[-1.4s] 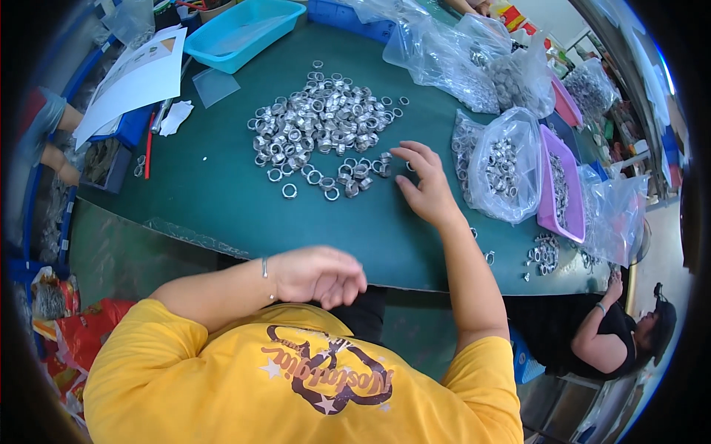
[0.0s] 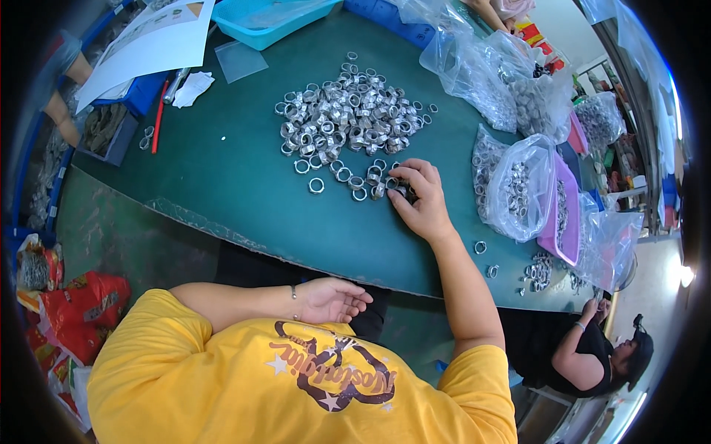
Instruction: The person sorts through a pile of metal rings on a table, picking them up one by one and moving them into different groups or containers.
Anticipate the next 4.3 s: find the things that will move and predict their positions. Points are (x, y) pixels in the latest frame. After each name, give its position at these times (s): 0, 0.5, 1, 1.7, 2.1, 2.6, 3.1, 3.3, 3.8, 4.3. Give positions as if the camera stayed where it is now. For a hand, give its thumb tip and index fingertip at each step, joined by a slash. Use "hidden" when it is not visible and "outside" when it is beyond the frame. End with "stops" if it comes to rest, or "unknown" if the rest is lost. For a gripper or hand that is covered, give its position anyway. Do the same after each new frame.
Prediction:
handful of silver metal rings: (400, 189) (392, 182) (393, 195) (351, 296) (363, 292) stops
handful of silver metal rings: (344, 175) (344, 175) (344, 175) (344, 175) (374, 198) (362, 190) (361, 180) (359, 185) (334, 187) (360, 214)
left hand: (361, 290)/(368, 301) (362, 291)/(368, 302) (362, 291)/(370, 301) (358, 273)/(376, 274) (358, 264)/(386, 279) (360, 268)/(386, 283) (363, 272)/(387, 284) (363, 272)/(387, 284) (363, 268)/(388, 284) (358, 261)/(387, 279)
right hand: (394, 193)/(395, 173) (398, 187)/(392, 170) (383, 197)/(389, 179) (352, 299)/(349, 279) (360, 199)/(367, 188) (347, 192)/(353, 178) (349, 182)/(352, 166) (343, 189)/(348, 173) (320, 196)/(316, 165) (351, 243)/(345, 209)

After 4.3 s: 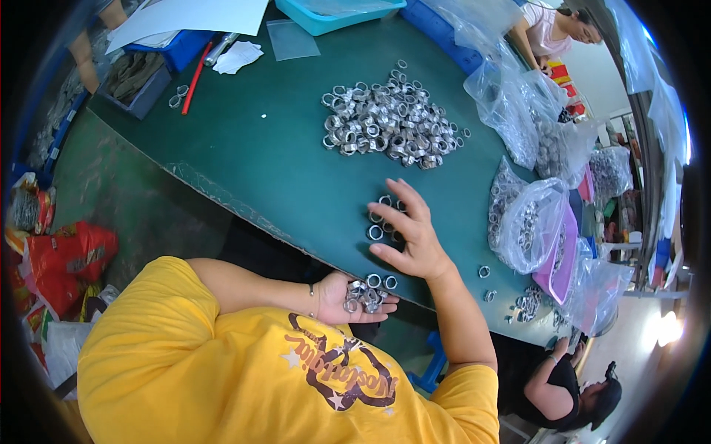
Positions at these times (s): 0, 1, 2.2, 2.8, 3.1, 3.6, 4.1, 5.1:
handful of silver metal rings: (368, 294) (531, 226) hidden hidden hidden hidden hidden hidden
handful of silver metal rings: (384, 220) (533, 230) hidden hidden hidden hidden hidden hidden
handful of silver metal rings: hidden hidden (437, 263) (459, 276) (450, 268) (434, 280) (431, 272) (380, 304)
left hand: (369, 264)/(393, 287) (533, 208)/(530, 212) (413, 185)/(425, 165) (379, 317)/(382, 325) (380, 308)/(384, 317) (383, 306)/(385, 315) (383, 305)/(385, 314) (386, 280)/(402, 290)
right hand: (372, 247)/(373, 213) (543, 228)/(551, 219) (444, 279)/(461, 260) (446, 273)/(456, 263) (447, 263)/(459, 249) (419, 275)/(436, 273) (420, 271)/(440, 260) (395, 276)/(407, 266)

